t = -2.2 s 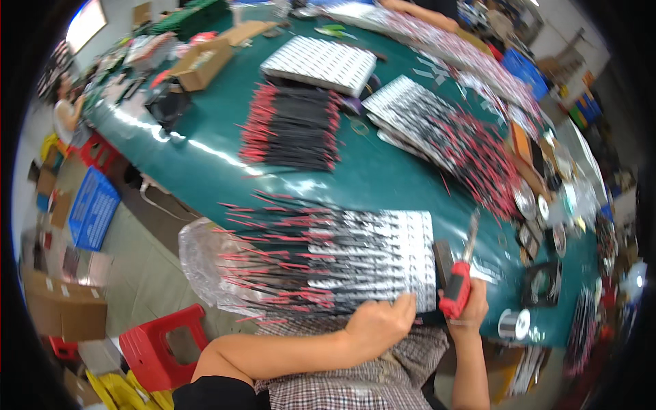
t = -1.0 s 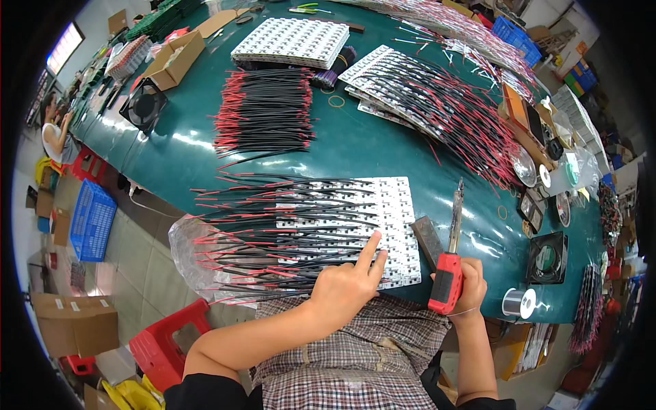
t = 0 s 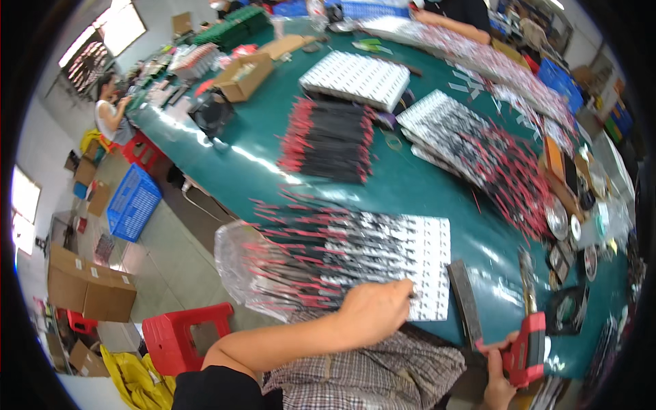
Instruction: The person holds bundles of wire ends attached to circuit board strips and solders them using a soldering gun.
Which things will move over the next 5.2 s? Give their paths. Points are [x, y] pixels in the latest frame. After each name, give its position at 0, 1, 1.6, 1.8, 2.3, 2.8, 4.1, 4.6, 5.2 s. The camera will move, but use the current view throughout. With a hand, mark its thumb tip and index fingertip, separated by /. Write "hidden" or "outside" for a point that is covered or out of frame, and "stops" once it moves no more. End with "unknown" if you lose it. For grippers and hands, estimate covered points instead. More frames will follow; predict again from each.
red soldering gun: [529, 343] [464, 394] [458, 390] [460, 388] [461, 389] [473, 386] [466, 334] [510, 312] [494, 297]
single black wire with red ends: hidden hidden hidden hidden [407, 304] [407, 304] [373, 220] [358, 218] [365, 217]
left hand: [406, 302]/[404, 294] [404, 313]/[401, 308] [403, 315]/[398, 310] [402, 315]/[398, 311] [405, 311]/[399, 309] [405, 311]/[399, 308] [407, 264]/[408, 259] [416, 232]/[419, 228] [422, 232]/[416, 228]
right hand: [493, 349]/[511, 335] [426, 405]/[431, 397] [420, 403]/[426, 394] [426, 399]/[429, 397] [427, 398]/[431, 397] [438, 395]/[442, 393] [454, 326]/[479, 315] [475, 328]/[485, 311] [461, 311]/[464, 307]

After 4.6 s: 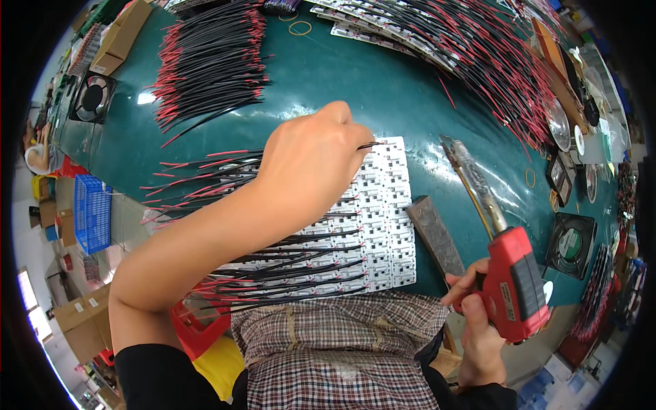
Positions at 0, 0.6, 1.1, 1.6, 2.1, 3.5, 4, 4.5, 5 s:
red soldering gun: [512, 275] [488, 241] [484, 239] [489, 246] [486, 247] [503, 259] [487, 263] stops
single black wire with red ends: [261, 153] [277, 143] [280, 143] [283, 139] [281, 131] [273, 141] [285, 145] stops
left hand: [357, 150]/[362, 143] [368, 146]/[358, 143] [368, 147]/[358, 146] [366, 147]/[358, 143] [368, 145]/[364, 144] [372, 150]/[366, 144] [367, 168]/[361, 164] stops
right hand: [462, 300]/[476, 263] [442, 263]/[447, 251] [441, 261]/[443, 260] [443, 266]/[448, 253] [440, 265]/[444, 258] [457, 276]/[459, 269] [443, 283]/[450, 266] [442, 280]/[447, 272] [439, 281]/[443, 276]

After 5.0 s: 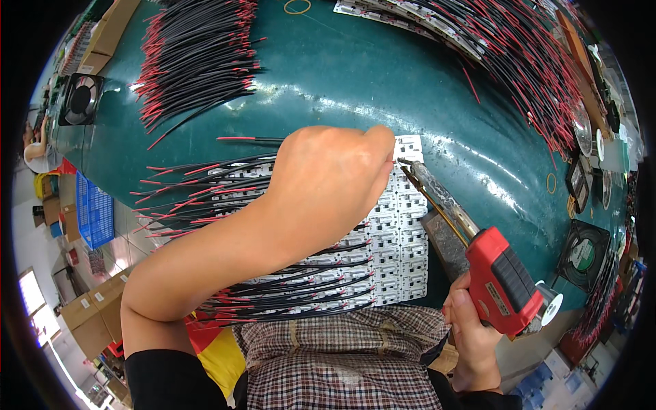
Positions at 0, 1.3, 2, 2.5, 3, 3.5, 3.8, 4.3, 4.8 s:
red soldering gun: [499, 274] [519, 278] [530, 288] [525, 304] [523, 309] [523, 305] [518, 309] [522, 300] [527, 289]
bundle of black and red wires: hidden hidden [199, 99] [210, 101] [116, 83] [106, 123] [169, 113] [174, 114] [145, 137]
left hand: [378, 163]/[371, 159] [372, 166]/[370, 166] [198, 101]/[208, 69] [220, 105]/[221, 81] [127, 59]/[123, 53] [89, 79]/[107, 69] [209, 80]/[194, 77] [209, 82]/[194, 81] [211, 97]/[195, 80]
right hand: [449, 291]/[454, 285] [470, 293]/[472, 291] [493, 291]/[491, 293] [487, 307]/[483, 312] [482, 311]/[482, 314] [473, 309]/[480, 305] [468, 313]/[474, 311] [473, 305]/[477, 305] [482, 295]/[483, 301]

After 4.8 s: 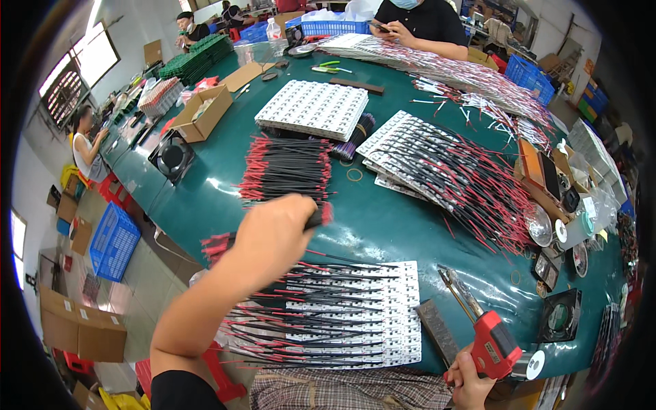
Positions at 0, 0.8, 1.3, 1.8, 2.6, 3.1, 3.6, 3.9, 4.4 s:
red soldering gun: [493, 340] [476, 348] [469, 346] [476, 346] [475, 349] [485, 346] [485, 354] [483, 357] [476, 359]
bundle of black and red wires: [269, 230] [348, 288] [350, 290] [356, 292] [357, 284] [360, 275] [360, 287] [360, 288] [357, 295]
left hand: [315, 225]/[309, 213] [385, 294]/[383, 280] [384, 297]/[385, 280] [389, 298]/[385, 284] [389, 289]/[386, 279] [399, 278]/[391, 266] [399, 291]/[392, 280] [395, 293]/[393, 278] [397, 298]/[391, 285]
right hand: [460, 351]/[462, 355] [445, 363]/[450, 354] [439, 363]/[441, 360] [442, 362]/[446, 361] [440, 365]/[446, 361] [451, 361]/[454, 358] [448, 370]/[452, 365] [448, 372]/[450, 368] [440, 374]/[445, 366]

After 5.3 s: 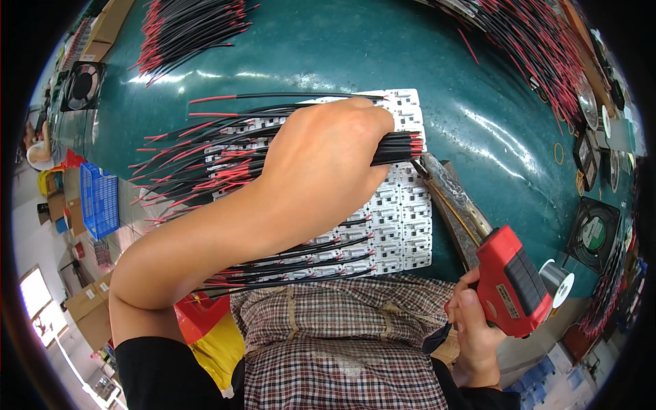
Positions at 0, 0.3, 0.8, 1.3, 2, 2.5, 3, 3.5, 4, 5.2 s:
red soldering gun: [509, 275] [504, 276] [501, 276] [510, 282] [516, 287] [507, 292] [496, 290] [496, 288] [498, 293] [506, 298]
bundle of black and red wires: [318, 159] [318, 152] [317, 151] [318, 153] [305, 119] [317, 178] [317, 177] [320, 176] [319, 172] [320, 167]
left hand: [381, 159]/[372, 139] [384, 159]/[377, 135] [387, 160]/[378, 135] [384, 163]/[372, 140] [380, 112]/[362, 90] [383, 179]/[370, 164] [383, 183]/[370, 166] [380, 184]/[372, 166] [386, 179]/[378, 158] [385, 177]/[378, 151]
right hand: [459, 289]/[463, 281] [453, 292]/[460, 286] [455, 291]/[461, 286] [459, 297]/[464, 291] [466, 299]/[474, 281] [456, 306]/[467, 287] [447, 305]/[452, 300] [447, 303]/[452, 304] [450, 307]/[453, 303] [456, 311]/[462, 303]

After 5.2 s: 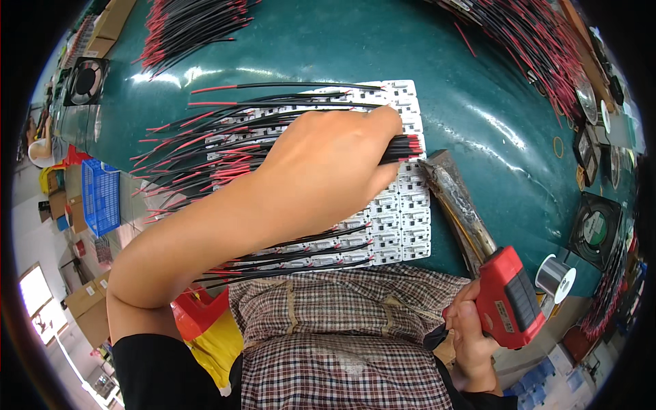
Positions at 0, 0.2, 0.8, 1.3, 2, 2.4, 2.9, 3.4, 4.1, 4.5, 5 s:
red soldering gun: [507, 291] [509, 292] [498, 301] [490, 297] [490, 299] [492, 302] [490, 302] [500, 304] [500, 315] stops
bundle of black and red wires: [320, 157] [314, 150] [323, 209] [326, 206] [321, 194] [320, 189] [322, 191] [318, 186] [330, 212] [327, 211] [320, 215]
left hand: [383, 167]/[377, 141] [379, 142]/[374, 118] [385, 190]/[377, 177] [382, 189]/[376, 175] [381, 189]/[377, 178] [374, 185]/[374, 174] [373, 185]/[375, 174] [386, 186]/[377, 164] [394, 204]/[383, 191] [372, 210]/[382, 182] [384, 208]/[380, 189]
right hand: [456, 304]/[462, 296] [457, 305]/[464, 295] [448, 313]/[456, 294] [443, 307]/[447, 307] [443, 309]/[448, 308] [445, 311]/[450, 312] [442, 312]/[448, 309] [450, 312]/[458, 307] [451, 322]/[459, 315] [444, 327]/[453, 308] [447, 327]/[456, 305]

